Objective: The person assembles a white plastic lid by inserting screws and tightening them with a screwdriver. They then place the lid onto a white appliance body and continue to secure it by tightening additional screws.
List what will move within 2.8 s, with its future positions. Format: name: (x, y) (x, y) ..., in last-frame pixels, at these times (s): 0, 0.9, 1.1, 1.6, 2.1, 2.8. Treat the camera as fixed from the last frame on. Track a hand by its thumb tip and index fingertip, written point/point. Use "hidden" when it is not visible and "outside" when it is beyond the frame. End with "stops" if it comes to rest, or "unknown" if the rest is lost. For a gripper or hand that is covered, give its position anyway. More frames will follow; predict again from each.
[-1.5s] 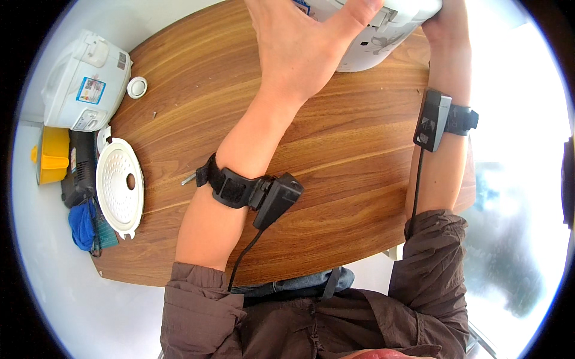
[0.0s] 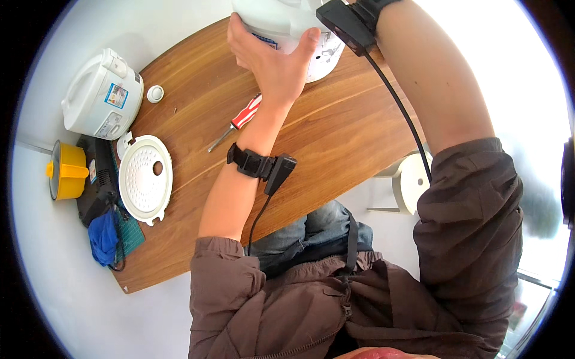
white rice cooker with grey floral pattern: (295, 34) (298, 39) (296, 42) (297, 37) (308, 45) (301, 50)
left hand: (325, 38)/(235, 16) (315, 34)/(232, 16) (315, 34)/(232, 14) (321, 36)/(231, 11) (313, 29)/outside (284, 29)/(240, 1)

